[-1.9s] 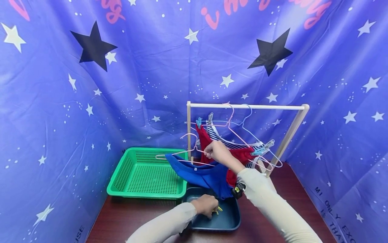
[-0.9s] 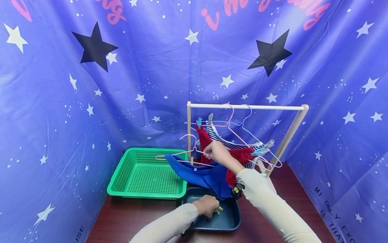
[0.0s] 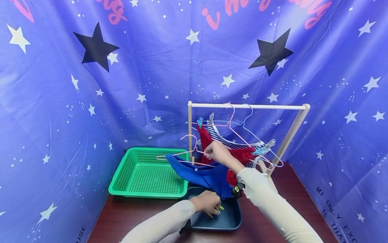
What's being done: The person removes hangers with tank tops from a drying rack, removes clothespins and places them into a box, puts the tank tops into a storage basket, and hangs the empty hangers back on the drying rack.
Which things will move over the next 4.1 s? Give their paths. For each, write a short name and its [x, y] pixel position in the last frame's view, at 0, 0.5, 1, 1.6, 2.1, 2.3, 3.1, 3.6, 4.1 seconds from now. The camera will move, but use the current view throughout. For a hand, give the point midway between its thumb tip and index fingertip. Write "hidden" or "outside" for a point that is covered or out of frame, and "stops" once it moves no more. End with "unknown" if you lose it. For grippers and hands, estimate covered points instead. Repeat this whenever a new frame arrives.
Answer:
left hand: [222, 215] [225, 202] [214, 180] [191, 157] [179, 153] [177, 153] [176, 158] stops

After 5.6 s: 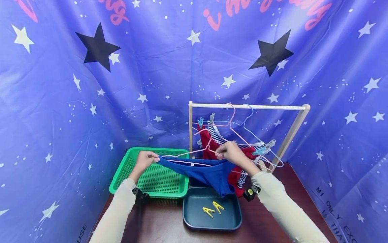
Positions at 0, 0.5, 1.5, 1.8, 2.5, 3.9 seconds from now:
blue tank top: [203, 175] [203, 175] [208, 178] [212, 180] [214, 183] [217, 187]
pink wire hanger: [207, 150] [204, 146] [193, 145] [191, 145] [186, 144] [186, 138]
left hand: [163, 159] [167, 162] [197, 164] [208, 167] [218, 170] [221, 177]
right hand: [224, 157] [218, 153] [207, 152] [204, 152] [200, 153] [198, 147]

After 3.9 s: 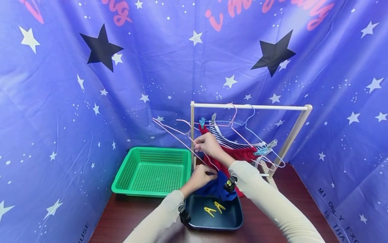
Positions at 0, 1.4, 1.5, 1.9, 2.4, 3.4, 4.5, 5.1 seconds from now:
blue tank top: [218, 187] [210, 183] [210, 182] [208, 174] [205, 166] [191, 146] [169, 125] [167, 140]
pink wire hanger: [187, 138] [204, 152] [205, 153] [211, 158] [217, 156] [219, 162] [218, 166] [218, 167]
left hand: [222, 176] [207, 170] [206, 168] [206, 159] [203, 141] [190, 105] [156, 70] [160, 93]
right hand: [199, 147] [219, 160] [221, 162] [227, 166] [231, 166] [233, 171] [232, 175] [232, 177]

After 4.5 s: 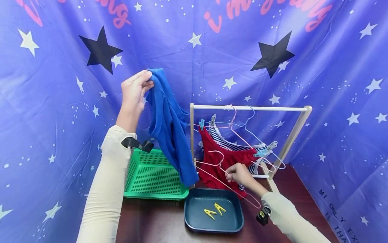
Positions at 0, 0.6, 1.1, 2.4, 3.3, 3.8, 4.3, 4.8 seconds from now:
blue tank top: [169, 127] [166, 142] [162, 150] [157, 168] [160, 171] [160, 171] [153, 172] [153, 172]
pink wire hanger: [218, 167] [218, 168] [218, 168] [216, 169] [210, 165] stops
left hand: [155, 72] [160, 95] [156, 109] [152, 142] [155, 157] [146, 164] [141, 171] [139, 169]
right hand: [232, 177] [232, 178] [232, 178] [229, 179] [224, 174] stops

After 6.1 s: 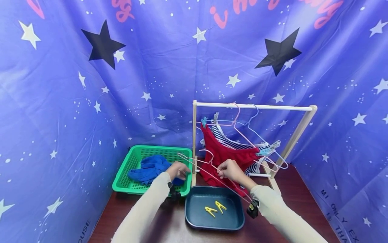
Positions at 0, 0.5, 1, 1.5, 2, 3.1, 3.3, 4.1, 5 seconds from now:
pink wire hanger: [210, 165] [210, 164] [221, 148] [265, 122] [316, 114] [304, 135] [299, 129] [290, 130] [289, 130]
right hand: [224, 174] [225, 173] [238, 155] [271, 132] [320, 125] [316, 144] [309, 140] [303, 139] [300, 140]

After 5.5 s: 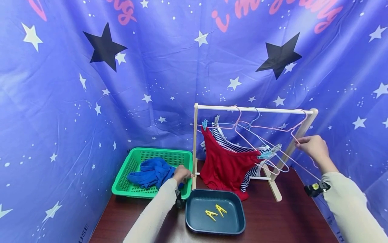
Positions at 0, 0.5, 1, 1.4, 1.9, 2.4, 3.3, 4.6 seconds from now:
pink wire hanger: [235, 126] [235, 126] [235, 126] [235, 126] [235, 126] [236, 126] [247, 126] [260, 128]
right hand: [303, 143] [306, 132] [289, 114] [254, 125] [243, 132] [241, 133] [251, 132] [263, 133]

